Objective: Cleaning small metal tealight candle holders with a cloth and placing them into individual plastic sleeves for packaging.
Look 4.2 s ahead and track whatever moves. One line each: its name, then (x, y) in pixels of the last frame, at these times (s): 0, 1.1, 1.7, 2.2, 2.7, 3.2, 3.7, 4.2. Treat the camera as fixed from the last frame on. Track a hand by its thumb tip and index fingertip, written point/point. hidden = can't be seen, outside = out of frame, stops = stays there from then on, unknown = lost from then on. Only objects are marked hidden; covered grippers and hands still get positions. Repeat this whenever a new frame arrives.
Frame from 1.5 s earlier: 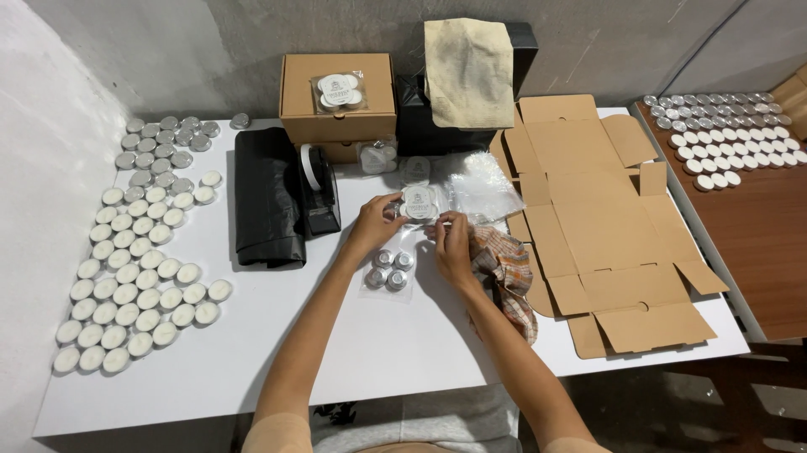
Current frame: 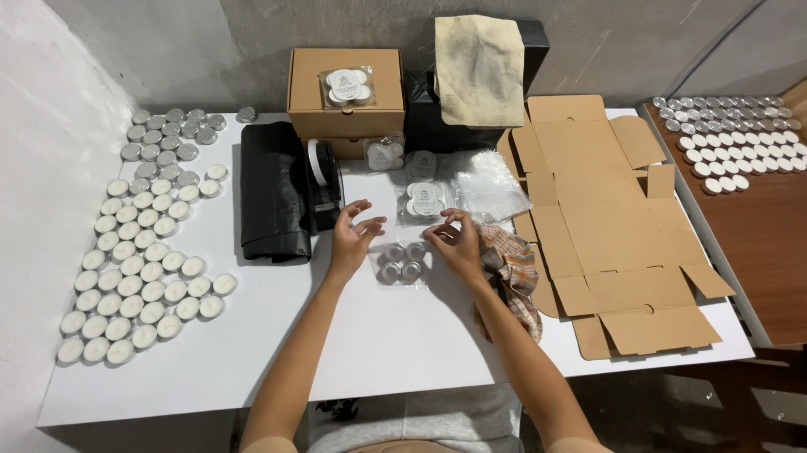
clear bag of four tealights: (402, 262) (407, 259) (406, 259) (400, 258) (407, 249) stops
left hand: (380, 222)/(366, 202) (391, 241)/(385, 216) (390, 238)/(392, 232) (380, 244)/(388, 237) (395, 268)/(394, 254) stops
right hand: (427, 235)/(448, 225) (427, 239)/(454, 223) (427, 237)/(450, 224) (414, 277)/(433, 243) (414, 268)/(432, 241) (416, 267)/(430, 242) (421, 248)/(425, 243) (421, 246)/(417, 240)

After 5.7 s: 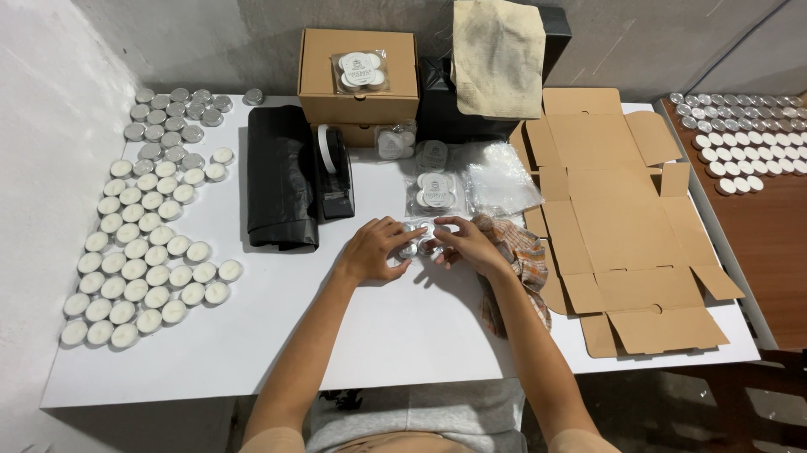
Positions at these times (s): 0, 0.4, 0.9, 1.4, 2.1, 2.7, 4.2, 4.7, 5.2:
clear bag of four tealights: (419, 239) (419, 238) (419, 236) (419, 239) (422, 241) (417, 238) (437, 235) stops
left hand: (409, 261)/(423, 233) (408, 263)/(419, 242) (408, 260)/(418, 242) (408, 259)/(420, 243) (408, 258)/(417, 248) (411, 261)/(405, 217) (423, 255)/(423, 231) (423, 256)/(423, 235) (422, 248)/(422, 233)
right hand: (432, 231)/(435, 222) (425, 227)/(435, 216) (434, 224)/(441, 217) (439, 232)/(438, 219) (427, 267)/(426, 241) (430, 266)/(423, 258) (443, 244)/(458, 213) (445, 244)/(453, 215) (529, 216)/(533, 197)

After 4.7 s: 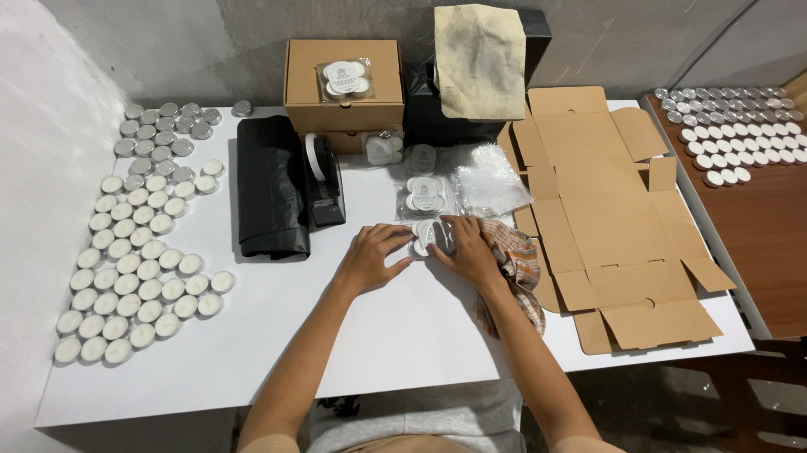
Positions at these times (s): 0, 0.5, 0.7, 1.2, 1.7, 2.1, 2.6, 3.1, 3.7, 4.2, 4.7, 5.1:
left hand: (412, 260)/(412, 239) (410, 252)/(411, 237) (409, 251)/(411, 238) (409, 252)/(412, 239) (409, 252)/(412, 238) (409, 252)/(412, 238) (409, 252)/(411, 238) (410, 239)/(415, 232) (477, 207)/(478, 203) (459, 186)/(460, 170) (461, 198)/(473, 170) (467, 205)/(474, 164)
right hand: (434, 247)/(441, 218) (517, 216)/(520, 196) (508, 218)/(522, 207) (507, 216)/(509, 210) (507, 217)/(507, 216) (499, 217)/(502, 214) (507, 204)/(506, 202) (519, 199)/(516, 197) (533, 195)/(533, 192) (518, 202)/(513, 195) (489, 217)/(493, 189) (491, 212)/(494, 189)

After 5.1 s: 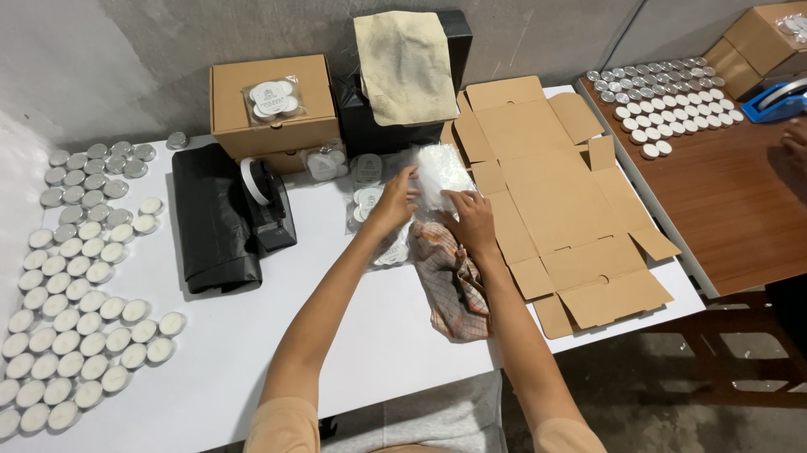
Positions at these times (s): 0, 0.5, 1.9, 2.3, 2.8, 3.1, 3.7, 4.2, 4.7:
clear plastic sleeve: hidden hidden (365, 244) (367, 243) (386, 227) (442, 200) hidden hidden hidden
left hand: (416, 210)/(416, 169) (420, 197)/(417, 194) (348, 259)/(333, 238) (344, 252)/(340, 245) (354, 262)/(347, 234) (354, 262)/(349, 238) (389, 217)/(389, 208) (411, 202)/(410, 183) (411, 204)/(413, 206)
right hand: (442, 213)/(441, 190) (442, 209)/(439, 184) (442, 208)/(444, 194) (400, 228)/(400, 215) (405, 216)/(409, 187) (461, 192)/(466, 168) (424, 209)/(433, 192) (442, 191)/(441, 194) (445, 192)/(444, 186)

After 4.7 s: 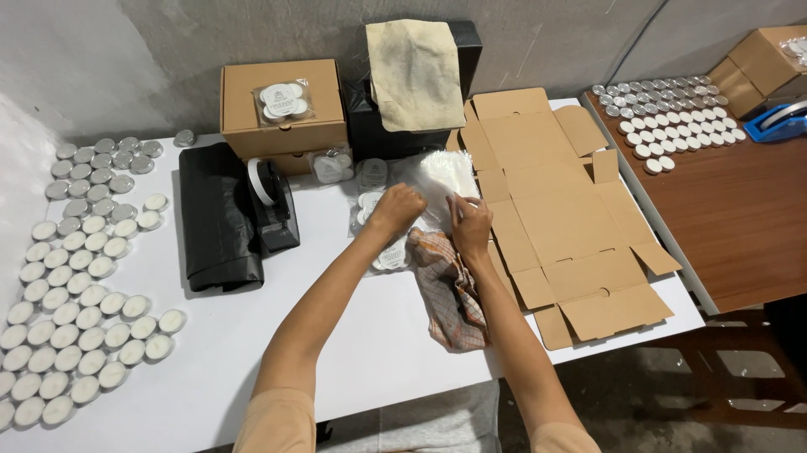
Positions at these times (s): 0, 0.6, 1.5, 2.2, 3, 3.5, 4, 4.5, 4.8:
clear plastic sleeve: hidden hidden (385, 245) (372, 269) (412, 209) hidden hidden hidden hidden
left hand: (414, 208)/(416, 211) (419, 207)/(418, 210) (363, 253)/(362, 260) (369, 244)/(358, 239) (404, 187)/(403, 189) (435, 204)/(431, 188) (403, 204)/(410, 194) (415, 204)/(417, 199) (415, 200)/(416, 200)
right hand: (450, 198)/(449, 192) (448, 198)/(449, 191) (439, 203)/(447, 190) (428, 217)/(440, 193) (463, 221)/(440, 199) (465, 200)/(475, 191) (465, 202)/(486, 177) (430, 221)/(434, 200) (434, 218)/(435, 197)

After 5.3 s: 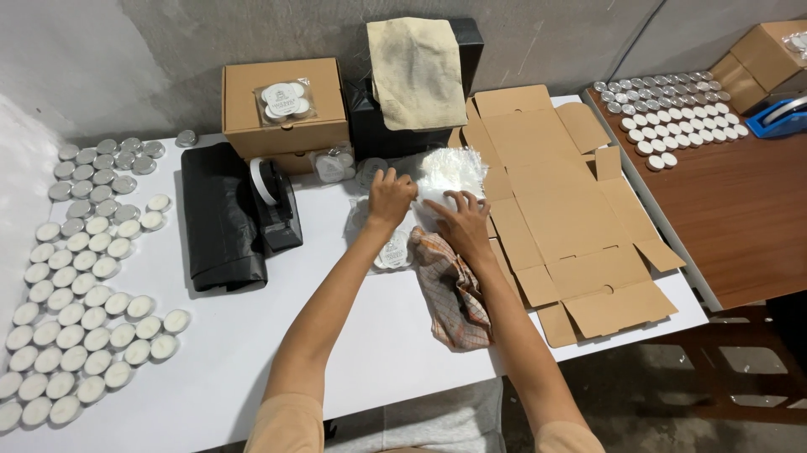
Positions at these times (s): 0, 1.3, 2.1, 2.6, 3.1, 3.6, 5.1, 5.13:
clear plastic sleeve: (414, 201) (361, 270) (346, 314) (326, 287) (331, 276) stops
plaid cloth: (453, 289) (453, 289) (453, 289) (453, 289) (453, 283) (456, 273) stops
left hand: (414, 192)/(411, 192) (347, 225)/(342, 186) (314, 310)/(291, 298) (333, 308)/(307, 279) (340, 298)/(313, 266) (336, 300)/(321, 266) (135, 257)/(122, 252) (136, 257)/(124, 252)
right hand: (439, 221)/(427, 200) (406, 246)/(397, 222) (388, 263)/(383, 247) (394, 254)/(394, 243) (435, 261)/(437, 230) (394, 272)/(386, 252) stops

